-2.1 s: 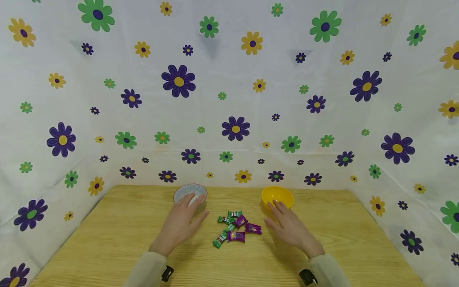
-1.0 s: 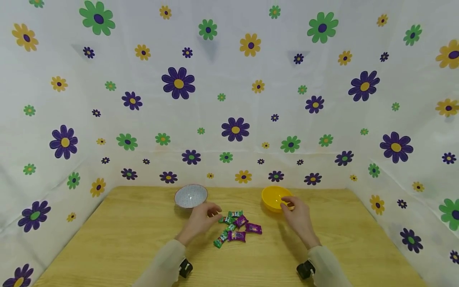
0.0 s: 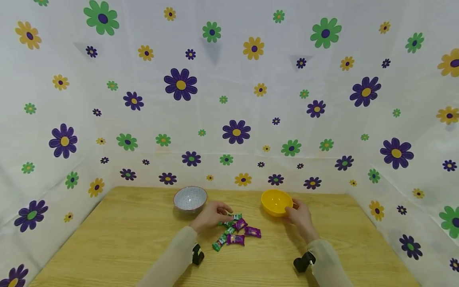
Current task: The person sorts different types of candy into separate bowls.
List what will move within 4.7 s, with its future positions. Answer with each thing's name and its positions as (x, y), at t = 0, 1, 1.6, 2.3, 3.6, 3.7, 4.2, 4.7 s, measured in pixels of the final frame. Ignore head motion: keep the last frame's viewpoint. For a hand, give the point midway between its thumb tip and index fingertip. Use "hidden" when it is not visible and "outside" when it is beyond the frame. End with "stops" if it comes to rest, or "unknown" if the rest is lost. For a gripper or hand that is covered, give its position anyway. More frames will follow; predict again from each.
purple wrapped candy: (240, 225) (241, 224) (241, 224) (240, 222) (244, 210) (246, 209) (254, 203) (265, 202)
left hand: (226, 211) (235, 217) (236, 219) (234, 218) (239, 202) (240, 201) (248, 195) (256, 194)

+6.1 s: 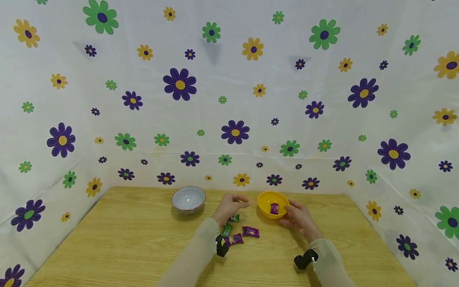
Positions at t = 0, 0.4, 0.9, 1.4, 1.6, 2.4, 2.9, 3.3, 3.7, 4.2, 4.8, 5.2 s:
purple wrapped candy: (235, 239) (235, 239) (234, 240) (234, 240) (235, 240) (235, 239) (235, 233) (235, 227) (240, 220) (247, 214) (254, 206) (260, 202)
left hand: (240, 199) (238, 211) (228, 229) (227, 232) (227, 233) (227, 234) (227, 229) (227, 222) (231, 217) (238, 211) (245, 204) (251, 200)

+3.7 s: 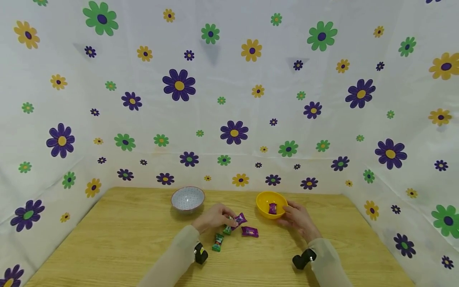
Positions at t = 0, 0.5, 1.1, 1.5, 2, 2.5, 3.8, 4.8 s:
purple wrapped candy: (239, 220) (246, 214) (253, 206) (259, 202) (267, 209) stops
left hand: (231, 217) (237, 211) (244, 204) (250, 200) (251, 196) (246, 205) (243, 225) (243, 227)

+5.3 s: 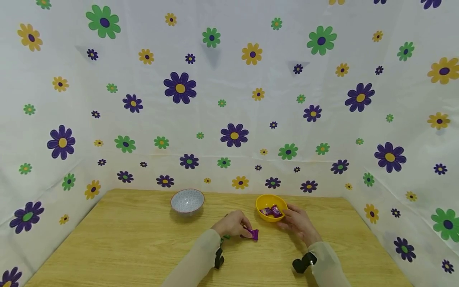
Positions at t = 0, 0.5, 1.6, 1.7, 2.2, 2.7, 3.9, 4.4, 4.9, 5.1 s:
purple wrapped candy: (251, 234) (252, 218) (259, 207) (259, 207) (268, 206) stops
left hand: (243, 228) (245, 215) (251, 204) (252, 204) (258, 202) (254, 201) (220, 198) (200, 194) (185, 191) (180, 192)

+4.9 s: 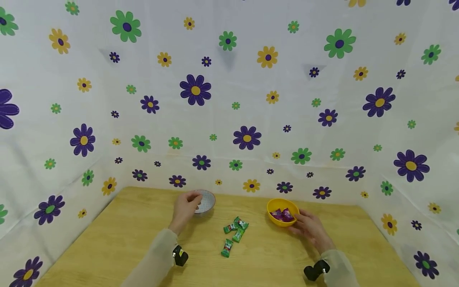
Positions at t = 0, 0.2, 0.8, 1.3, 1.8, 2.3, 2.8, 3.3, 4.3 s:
left hand: (197, 192) (191, 192) (182, 193) stops
right hand: (284, 207) (285, 208) (286, 207) (290, 203) (289, 200) (266, 206) (247, 213) (237, 212) (235, 219)

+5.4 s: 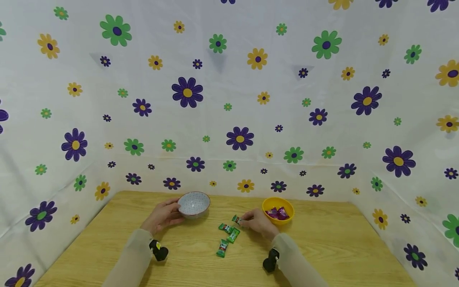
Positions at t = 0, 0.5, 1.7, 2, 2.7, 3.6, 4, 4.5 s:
green wrapped candy: (238, 221) (236, 216) (207, 201) (205, 200) (195, 211) stops
right hand: (232, 217) (230, 212) (204, 200) (201, 199) (207, 200) (220, 220) stops

